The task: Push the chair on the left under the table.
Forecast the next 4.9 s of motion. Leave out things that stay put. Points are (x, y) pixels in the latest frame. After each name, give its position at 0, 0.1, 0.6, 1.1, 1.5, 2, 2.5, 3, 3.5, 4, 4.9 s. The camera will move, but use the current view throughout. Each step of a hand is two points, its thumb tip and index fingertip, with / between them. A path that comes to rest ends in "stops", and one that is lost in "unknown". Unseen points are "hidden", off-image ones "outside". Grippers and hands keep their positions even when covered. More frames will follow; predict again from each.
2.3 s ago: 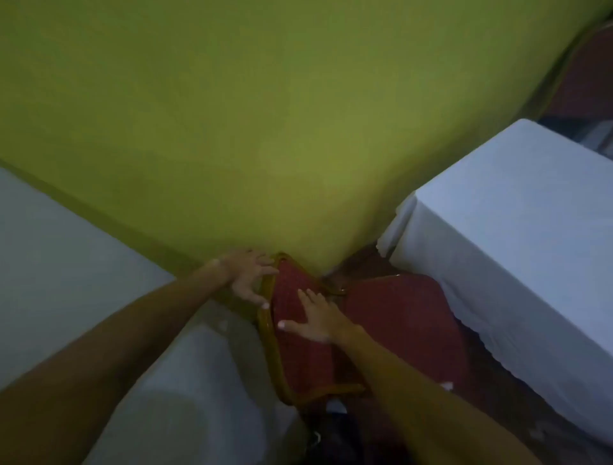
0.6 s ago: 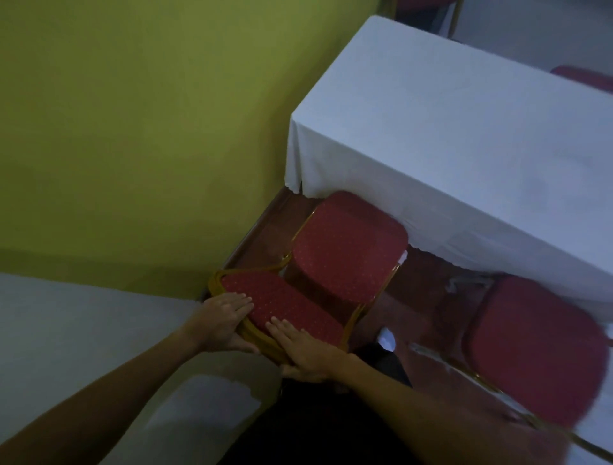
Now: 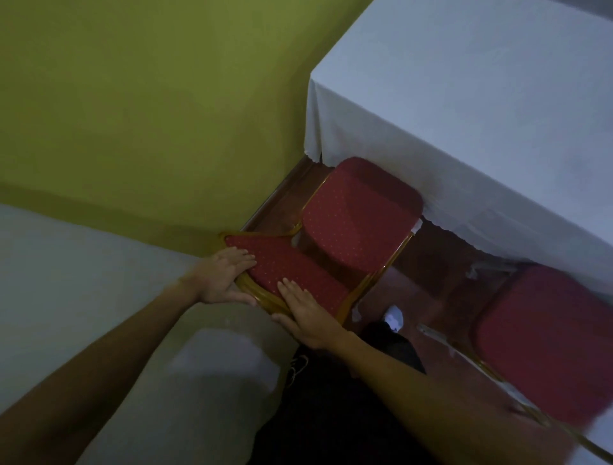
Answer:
red padded chair with gold frame: (551, 355) (551, 355) (551, 355) (551, 355) (551, 355) (551, 355) (551, 355) outside outside outside outside
left hand: (257, 302)/(254, 258) (257, 302)/(257, 258) (255, 303)/(260, 256) (318, 304)/(314, 254) (463, 348)/(430, 286) outside outside outside outside outside outside
right hand: (274, 315)/(281, 283) (273, 314)/(281, 282) (272, 312)/(279, 282) (354, 311)/(359, 275) (514, 360)/(496, 303) outside outside outside outside outside outside

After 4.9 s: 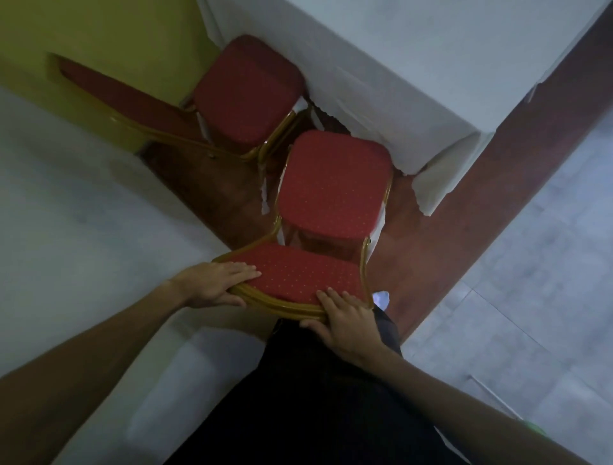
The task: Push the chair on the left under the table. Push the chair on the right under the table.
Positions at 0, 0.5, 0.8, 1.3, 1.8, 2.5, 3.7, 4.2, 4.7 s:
red padded chair with gold frame: (321, 225) (304, 219) (304, 216) (307, 206) (307, 195) (308, 194) (306, 189) (311, 199) (311, 199)
right hand: (302, 318)/(320, 296) (202, 285)/(238, 267) (196, 270)/(220, 249) (196, 248)/(217, 227) (197, 227)/(221, 213) (207, 231)/(225, 213) (220, 230)/(233, 209) (308, 189)/(320, 166) (549, 76)/(542, 54)

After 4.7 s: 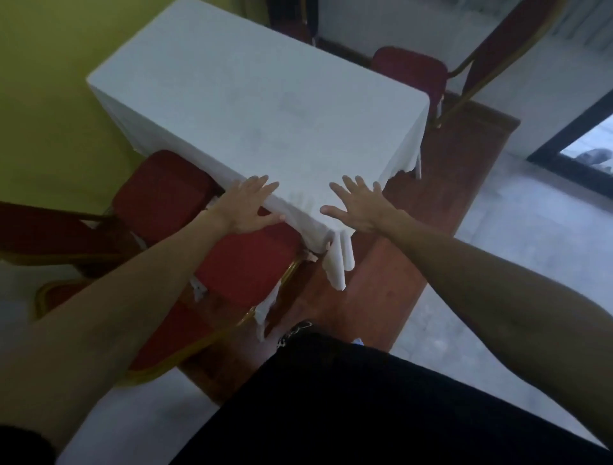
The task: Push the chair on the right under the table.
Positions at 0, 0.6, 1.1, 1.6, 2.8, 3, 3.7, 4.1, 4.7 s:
red padded chair with gold frame: (445, 72) (445, 72) (445, 72) (445, 72) (440, 79) (436, 79) (408, 81) (396, 79) (378, 78)
left hand: (285, 216)/(274, 182) (375, 121)/(350, 100) (448, 58)/(420, 47) (538, 16)/(502, 14) outside/(541, 0) outside outside outside outside
right hand: (323, 209)/(333, 185) (424, 103)/(426, 88) (490, 35)/(487, 30) outside outside outside outside outside outside

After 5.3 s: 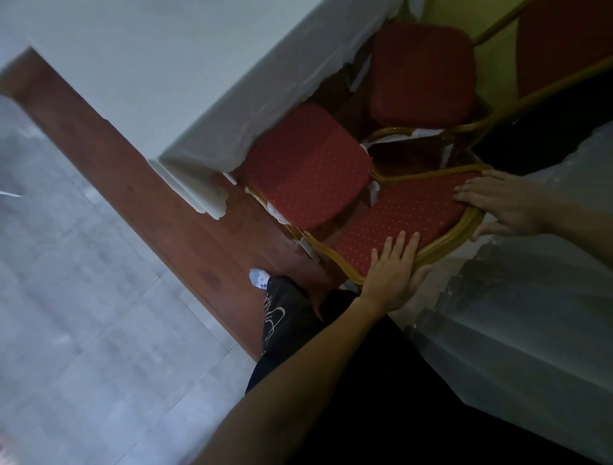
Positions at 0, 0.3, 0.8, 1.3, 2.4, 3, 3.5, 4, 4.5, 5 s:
red padded chair with gold frame: (345, 192) (340, 188) (334, 185) (326, 191) stops
red padded chair with gold frame: (465, 77) (465, 77) (465, 77) (465, 77) (465, 77) (459, 84) (455, 95) (452, 97) (448, 99) (425, 110)
left hand: (429, 266)/(416, 236) (423, 252)/(409, 224) (415, 247)/(402, 214) (480, 194)/(450, 158) outside outside outside outside outside (604, 80)/(574, 61)
right hand: (466, 234)/(461, 197) (458, 220)/(449, 182) (452, 215)/(443, 179) (506, 157)/(479, 129) outside outside outside outside outside outside

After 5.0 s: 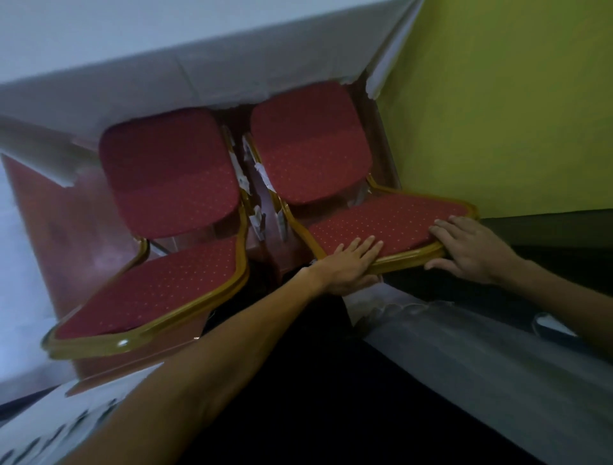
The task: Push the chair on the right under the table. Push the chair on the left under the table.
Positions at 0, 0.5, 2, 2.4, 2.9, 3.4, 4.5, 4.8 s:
red padded chair with gold frame: (172, 221) (172, 221) (185, 219) (196, 220) (228, 216) stops
red padded chair with gold frame: (335, 187) (322, 181) (311, 174) stops
left hand: (379, 276)/(379, 240) (342, 268)/(342, 236) (137, 334)/(140, 283) (56, 352)/(81, 295) outside outside outside outside
right hand: (426, 263)/(439, 233) (391, 259)/(409, 232) (163, 329)/(161, 281) (73, 343)/(109, 287) outside/(25, 210) outside outside outside

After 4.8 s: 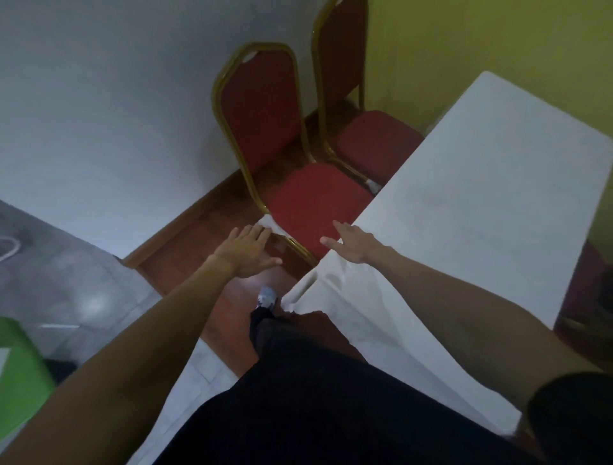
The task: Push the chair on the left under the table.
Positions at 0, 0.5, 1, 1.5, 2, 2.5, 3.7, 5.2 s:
red padded chair with gold frame: (362, 120) (362, 120) (362, 120) (362, 120) (362, 120) (362, 120) (365, 108) (379, 122)
red padded chair with gold frame: (292, 177) (292, 177) (292, 177) (292, 160) (297, 170) (298, 177) stops
left hand: (281, 258)/(271, 225) (227, 148)/(229, 119) (208, 80)/(235, 70) (226, 39)/(255, 55) (250, 36)/(279, 52) outside/(342, 16) outside/(365, 6) (372, 1)/(383, 24)
right hand: (322, 238)/(336, 223) (264, 149)/(284, 148) (215, 96)/(244, 110) (221, 69)/(250, 87) (244, 46)/(271, 72) (303, 12)/(322, 38) outside/(348, 18) (363, 8)/(360, 34)

